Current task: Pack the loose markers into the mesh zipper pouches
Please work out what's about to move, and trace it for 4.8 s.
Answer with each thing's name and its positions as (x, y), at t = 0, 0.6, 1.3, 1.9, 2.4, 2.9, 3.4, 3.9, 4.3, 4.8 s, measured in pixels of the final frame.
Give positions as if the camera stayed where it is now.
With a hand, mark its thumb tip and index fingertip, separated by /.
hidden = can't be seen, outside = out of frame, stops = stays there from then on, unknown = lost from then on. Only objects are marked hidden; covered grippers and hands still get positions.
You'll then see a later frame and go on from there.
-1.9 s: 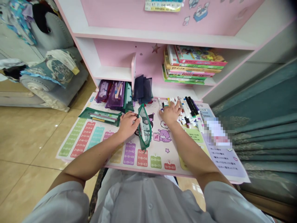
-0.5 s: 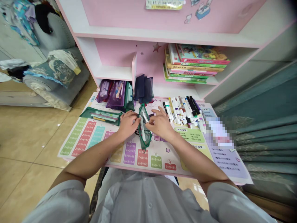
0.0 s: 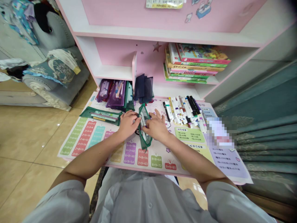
white marker with green band: hidden hidden hidden hidden hidden (167, 107) (150, 113) (145, 123) (143, 123) (143, 126)
right hand: (144, 127)/(146, 128) (157, 112)/(157, 113) (165, 111)/(168, 107) (169, 110)/(171, 106) (165, 111)/(171, 108) (166, 110)/(169, 108) (152, 119)/(153, 121) (145, 125)/(147, 128) (142, 125)/(145, 127) (162, 112)/(165, 110)

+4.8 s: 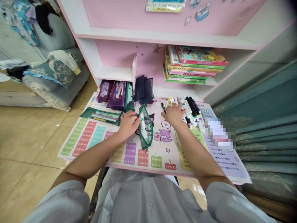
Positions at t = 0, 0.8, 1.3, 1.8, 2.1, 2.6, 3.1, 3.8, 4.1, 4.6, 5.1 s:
black marker: (164, 108) (164, 108) (160, 108) (146, 116) (144, 120) (147, 129) (147, 129) (147, 129) (147, 129) hidden hidden
white marker with teal band: hidden hidden hidden hidden hidden (155, 108) (156, 109) (152, 109) (147, 116) (144, 121) (145, 125)
right hand: (162, 112)/(165, 110) (165, 112)/(166, 111) (160, 112)/(161, 113) (148, 123)/(150, 126) (145, 125)/(147, 128) (155, 111)/(156, 115) (155, 114)/(157, 114) (153, 116)/(154, 119) (148, 122)/(151, 125) (145, 125)/(147, 128) (150, 114)/(153, 118)

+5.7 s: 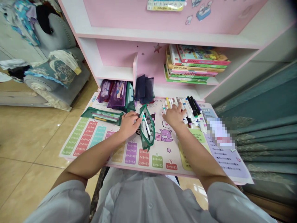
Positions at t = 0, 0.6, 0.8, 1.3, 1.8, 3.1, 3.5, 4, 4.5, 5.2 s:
white marker with turquoise band: (164, 109) (158, 109) (154, 115) (147, 122) (146, 123) (145, 125) (145, 125) hidden hidden hidden
yellow marker: (168, 102) (168, 102) (168, 102) (168, 102) (168, 102) (167, 103) (153, 113) (147, 119) (146, 121) (145, 125)
right hand: (165, 113)/(168, 111) (159, 115)/(159, 117) (154, 119)/(156, 122) (148, 124)/(149, 127) (146, 122)/(148, 125) (167, 109)/(168, 108) (159, 122)/(163, 126) (149, 125)/(149, 128) (145, 126)/(147, 127) (152, 119)/(148, 121)

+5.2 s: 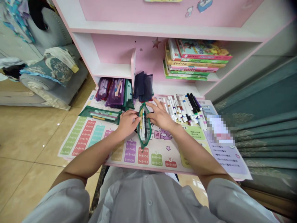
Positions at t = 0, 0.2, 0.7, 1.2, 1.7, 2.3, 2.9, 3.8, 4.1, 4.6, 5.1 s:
green mesh zipper pouch: (144, 126) (139, 131) (143, 126) (151, 121) (150, 120) (142, 117) stops
left hand: (139, 118)/(139, 121) (139, 121)/(140, 124) (147, 126)/(143, 127) (144, 119)/(145, 123) (142, 118)/(144, 121) (167, 120)/(162, 121) (163, 117)/(163, 119) (159, 117)/(158, 120) (158, 117)/(157, 120) (157, 117)/(156, 121) (155, 116)/(154, 120)
right hand: (151, 117)/(147, 119) (149, 120)/(147, 124) (150, 124)/(150, 127) (155, 125)/(154, 120) (163, 121)/(164, 121) (165, 120)/(165, 123) stops

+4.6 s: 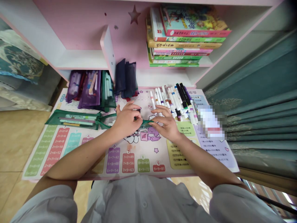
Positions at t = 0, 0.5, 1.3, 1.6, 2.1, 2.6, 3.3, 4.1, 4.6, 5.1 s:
green mesh zipper pouch: (122, 121) (123, 122) (128, 123) (130, 123) (130, 123) (129, 124) (127, 123) (126, 124) stops
left hand: (140, 119)/(139, 124) (137, 118)/(137, 124) (133, 118)/(132, 124) (131, 118)/(130, 124) (128, 118)/(127, 124) (125, 118)/(125, 124) (123, 118)/(122, 124) (119, 118)/(117, 125) (118, 119)/(117, 125) (116, 118)/(115, 125)

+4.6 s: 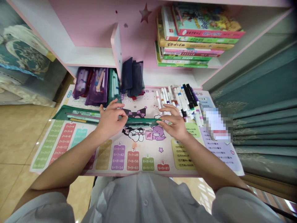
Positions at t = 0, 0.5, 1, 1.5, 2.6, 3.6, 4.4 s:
left hand: (125, 116)/(124, 122) (124, 116)/(122, 122) (121, 115)/(119, 121) (118, 113)/(116, 119) (110, 113)/(110, 117) (106, 110)/(104, 114) (107, 110)/(106, 109)

